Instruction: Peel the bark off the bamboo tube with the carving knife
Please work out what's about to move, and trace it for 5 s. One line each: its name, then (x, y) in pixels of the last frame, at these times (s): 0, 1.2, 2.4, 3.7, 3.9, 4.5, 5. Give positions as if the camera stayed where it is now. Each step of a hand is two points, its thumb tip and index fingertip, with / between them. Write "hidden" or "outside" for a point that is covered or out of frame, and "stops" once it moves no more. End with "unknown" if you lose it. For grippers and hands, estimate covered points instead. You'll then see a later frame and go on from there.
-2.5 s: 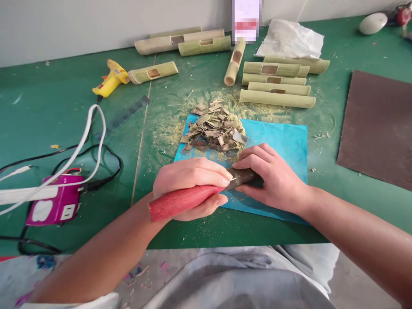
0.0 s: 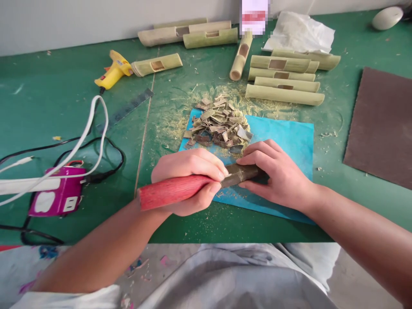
red-handled carving knife: (183, 188) (184, 184) (187, 187) (193, 179) (194, 179) (195, 182) (171, 199)
left hand: (224, 179)/(226, 183) (231, 183)/(225, 180) (227, 179)/(224, 186) (230, 185)/(232, 173) (232, 184)/(233, 174) (234, 185)/(234, 177) (215, 185)/(217, 189)

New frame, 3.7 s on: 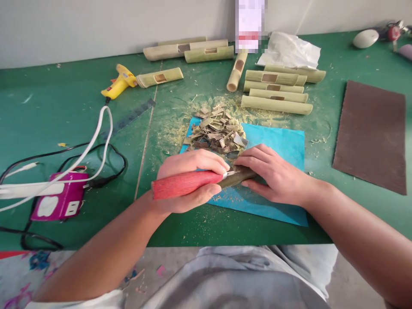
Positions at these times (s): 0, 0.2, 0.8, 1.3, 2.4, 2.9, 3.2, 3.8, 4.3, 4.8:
red-handled carving knife: (192, 182) (193, 182) (193, 185) (172, 200) (195, 189) (195, 195) (188, 195) (174, 198) (173, 191) (195, 188)
left hand: (225, 188)/(227, 177) (227, 187)/(228, 178) (229, 188)/(229, 181) (211, 188)/(213, 191) (226, 193)/(223, 184) (217, 215)/(221, 192) (214, 191)/(215, 195) (193, 195)/(198, 195) (192, 189)/(201, 184) (223, 196)/(225, 185)
right hand: (243, 182)/(233, 168) (243, 182)/(233, 167) (234, 184)/(234, 170) stops

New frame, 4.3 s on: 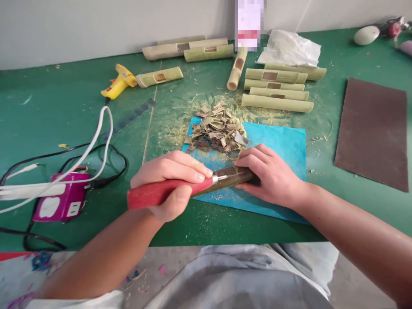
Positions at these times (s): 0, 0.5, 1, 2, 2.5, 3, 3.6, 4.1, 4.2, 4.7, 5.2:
red-handled carving knife: (175, 190) (197, 187) (190, 195) (196, 182) (190, 194) (168, 193) (179, 196) (178, 188) (183, 188) (170, 201) (199, 230)
left hand: (194, 188)/(203, 183) (225, 194)/(227, 183) (226, 183)/(227, 188) (233, 201)/(230, 177) (225, 182)/(226, 188) (208, 177)/(208, 184) (220, 182)/(217, 190) (218, 177)/(216, 182) (223, 179)/(221, 182) (211, 181)/(212, 189) (241, 240)/(235, 205)

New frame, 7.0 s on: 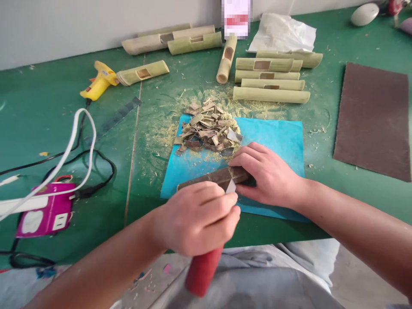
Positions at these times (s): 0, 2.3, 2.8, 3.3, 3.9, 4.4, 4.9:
red-handled carving knife: (212, 245) hidden hidden (187, 207) (177, 224) (182, 199) (187, 194)

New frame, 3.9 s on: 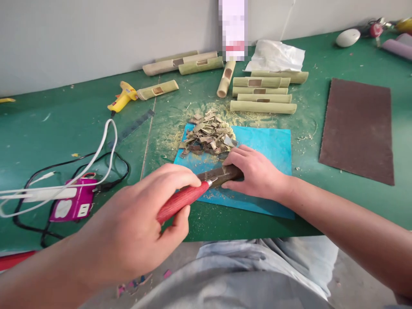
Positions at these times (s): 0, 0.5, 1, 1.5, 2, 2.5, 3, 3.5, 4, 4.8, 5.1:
red-handled carving knife: (176, 203) (181, 188) (185, 183) (184, 184) (165, 196) (183, 185) (183, 189) (186, 181) (206, 157) (214, 158) (203, 152)
dark bark-covered bamboo tube: (215, 178) (220, 175) (222, 176) (221, 176) (215, 178) (220, 177) (221, 176) (222, 176) (229, 173) (230, 172) (224, 169)
left hand: (186, 199)/(201, 186) (209, 183)/(211, 186) (210, 189)/(218, 179) (214, 185)/(216, 180) (197, 183)/(201, 186) (211, 189)/(215, 179) (214, 185)/(215, 183) (219, 176)/(215, 171) (229, 157)/(223, 156) (234, 149)/(227, 161) (232, 143)/(223, 154)
right hand: (224, 185)/(228, 171) (224, 185)/(227, 171) (224, 185)/(227, 171) (224, 185)/(227, 171) (224, 185)/(227, 170) (225, 185)/(228, 171) (225, 184)/(227, 172) (227, 183)/(226, 171) (223, 177)/(231, 171) stops

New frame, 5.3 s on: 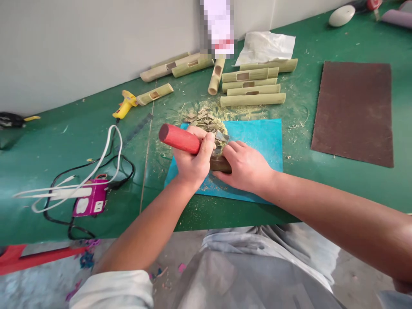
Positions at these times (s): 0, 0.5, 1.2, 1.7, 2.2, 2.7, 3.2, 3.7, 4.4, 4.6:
red-handled carving knife: (189, 143) (186, 150) (185, 149) (195, 161) (135, 154) (141, 148) (189, 148) (191, 148) (189, 158) (180, 150)
dark bark-covered bamboo tube: (216, 163) (216, 163) (216, 164) (223, 166) (210, 163) (208, 162) (222, 164) (223, 165) (221, 167) (218, 165)
left hand: (211, 134)/(209, 146) (207, 141)/(208, 149) (205, 139)/(206, 149) (216, 144)/(211, 155) (169, 136)/(173, 151) (161, 127)/(175, 147) (211, 136)/(210, 148) (212, 137)/(212, 148) (212, 144)/(208, 157) (205, 141)/(203, 155)
right hand: (216, 171)/(223, 162) (216, 171)/(223, 162) (216, 172)/(222, 162) (217, 168)/(223, 163) (219, 174)/(223, 163) (215, 177)/(220, 161) (222, 171)/(233, 164) (222, 174)/(234, 166) stops

